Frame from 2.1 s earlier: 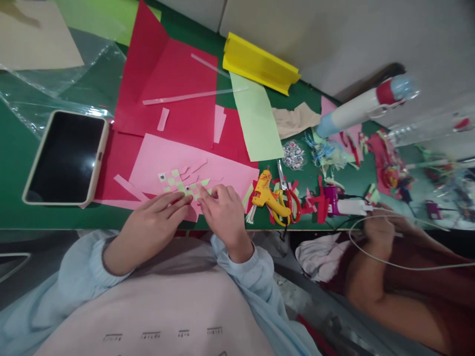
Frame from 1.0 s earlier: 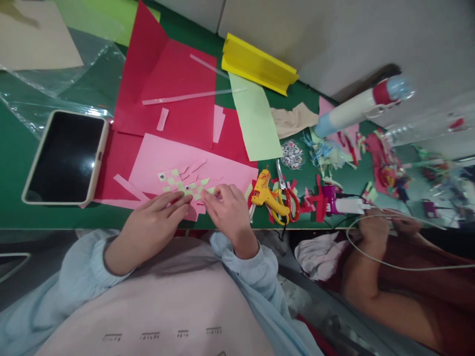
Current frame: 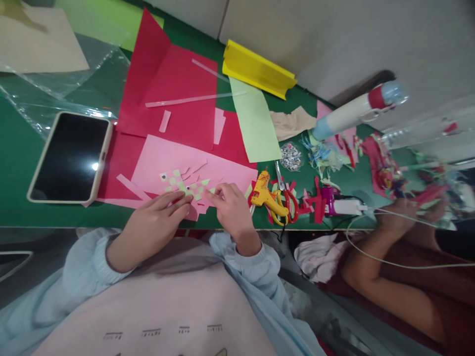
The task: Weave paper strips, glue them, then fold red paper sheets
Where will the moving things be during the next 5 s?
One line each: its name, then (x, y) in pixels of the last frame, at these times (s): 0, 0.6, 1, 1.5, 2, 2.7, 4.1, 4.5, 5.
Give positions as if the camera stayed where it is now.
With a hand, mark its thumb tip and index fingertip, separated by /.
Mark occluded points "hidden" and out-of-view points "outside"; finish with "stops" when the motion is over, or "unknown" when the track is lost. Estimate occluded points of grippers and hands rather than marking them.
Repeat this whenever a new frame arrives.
pink and green woven paper fish: (186, 187) (186, 187) (186, 186) (187, 187) (187, 187) (184, 188) (200, 180) (230, 155) (247, 136)
light green paper strip: (212, 191) (212, 190) (218, 197) (226, 205) stops
left hand: (177, 214)/(190, 211) (177, 214)/(191, 210) (177, 214)/(191, 212) (175, 214)/(191, 209) (177, 211)/(193, 201) (167, 182)/(167, 169) (181, 173)/(165, 150) (214, 153)/(202, 134) (233, 134)/(229, 119)
right hand: (217, 196)/(205, 193) (218, 199)/(205, 192) (221, 199)/(209, 187) (228, 199)/(218, 185) (233, 196)/(225, 186) (211, 203)/(202, 188) (220, 185)/(221, 166) (248, 156)/(251, 141) (260, 135)/(262, 123)

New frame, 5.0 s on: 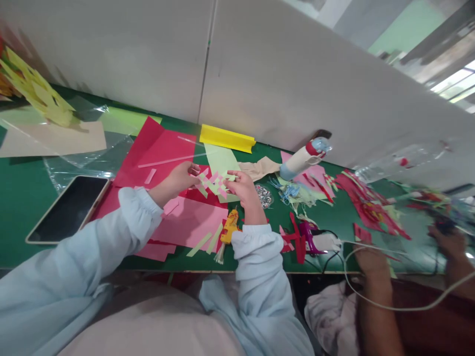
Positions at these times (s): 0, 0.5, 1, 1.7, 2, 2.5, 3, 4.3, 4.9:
pink and green woven paper fish: (214, 183) (221, 182) (222, 184) (219, 184) (219, 184) (219, 184) (223, 185) (221, 186) (225, 183)
yellow hot glue gun: (230, 226) (230, 226) (230, 226) (230, 226) (230, 226) (230, 226) (230, 226) (232, 231) (259, 180)
left hand: (202, 183)/(199, 172) (209, 178)/(207, 172) (209, 182)/(208, 184) (215, 196)/(218, 190) (215, 201)/(217, 192) (212, 201)/(216, 194) (199, 199)/(198, 204) (203, 219)/(200, 217) (214, 185)/(215, 183)
right hand: (224, 182)/(226, 173) (228, 183)/(231, 175) (236, 184)/(239, 175) (229, 189)/(221, 184) (229, 187)/(220, 178) (228, 187)/(221, 178) (239, 188)/(238, 195) (238, 243)/(239, 232) (258, 187)/(252, 196)

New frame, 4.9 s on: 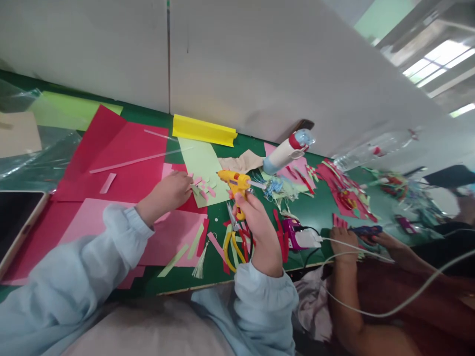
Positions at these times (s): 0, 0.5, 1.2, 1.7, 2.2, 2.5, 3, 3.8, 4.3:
yellow hot glue gun: (237, 184) (233, 175) (232, 179) (232, 180) (230, 181) (230, 181) (230, 184) (219, 191) (218, 195)
left hand: (190, 188)/(191, 185) (199, 189)/(199, 182) (204, 199)/(198, 186) (202, 191)/(198, 186) (201, 199)/(197, 189) (200, 194)/(197, 189) (199, 193)/(197, 190) (194, 184)/(194, 185) (194, 183)/(193, 184)
right hand: (236, 191)/(231, 201) (236, 175)/(229, 187) (236, 177)/(231, 192) (238, 178)/(232, 194) (236, 179)/(232, 194) (236, 179)/(232, 195) (236, 181)/(233, 198) (226, 188)/(220, 201) (223, 194)/(222, 207)

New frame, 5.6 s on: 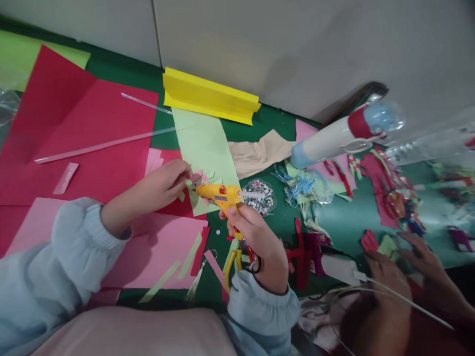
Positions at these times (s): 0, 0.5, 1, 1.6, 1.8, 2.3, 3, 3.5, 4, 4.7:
right hand: (227, 205)/(227, 222) (223, 209)/(230, 227) (224, 210)/(232, 229) (221, 210)/(231, 228) (220, 209)/(229, 228) (221, 209)/(229, 228) (227, 211)/(226, 225) (228, 211)/(236, 231) (227, 212)/(231, 230) (226, 211)/(236, 230)

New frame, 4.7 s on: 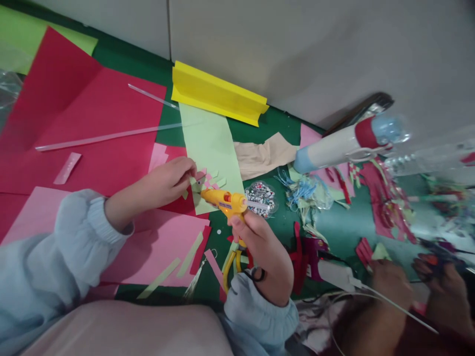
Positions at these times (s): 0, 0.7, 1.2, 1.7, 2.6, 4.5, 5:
yellow hot glue gun: (226, 202) (222, 196) (246, 199) (253, 197) (276, 201) (255, 186) (254, 186)
left hand: (191, 177)/(192, 178) (192, 178)/(191, 178) (193, 179)/(191, 179) (200, 178)/(191, 179) (199, 191)/(193, 181) (170, 217)/(177, 221) (185, 197)/(185, 195)
right hand: (230, 212)/(238, 231) (225, 207)/(231, 226) (255, 211)/(251, 238) (262, 210)/(254, 240) (284, 219)/(269, 229) (267, 199)/(242, 211) (262, 196)/(243, 211)

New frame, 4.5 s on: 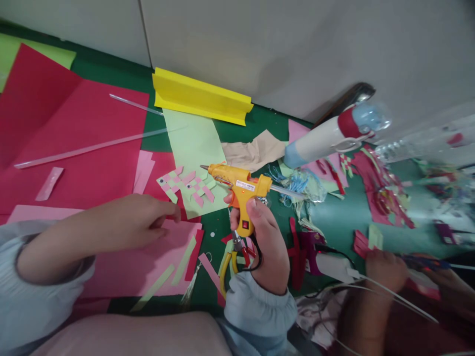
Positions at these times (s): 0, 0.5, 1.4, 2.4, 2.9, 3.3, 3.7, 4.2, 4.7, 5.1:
left hand: (160, 225)/(169, 228) (175, 202)/(176, 201) (181, 212)/(182, 202) (183, 216)/(183, 207) (182, 218)/(190, 215) (184, 216)/(189, 213) (185, 217)/(192, 214) (185, 214)/(189, 211) unknown
right hand: (252, 198)/(230, 212) (248, 195)/(231, 212) (247, 198)/(232, 218) (245, 198)/(234, 222) (246, 197)/(235, 224) (246, 198)/(236, 225) (245, 199)/(235, 225) (245, 198)/(232, 221) stops

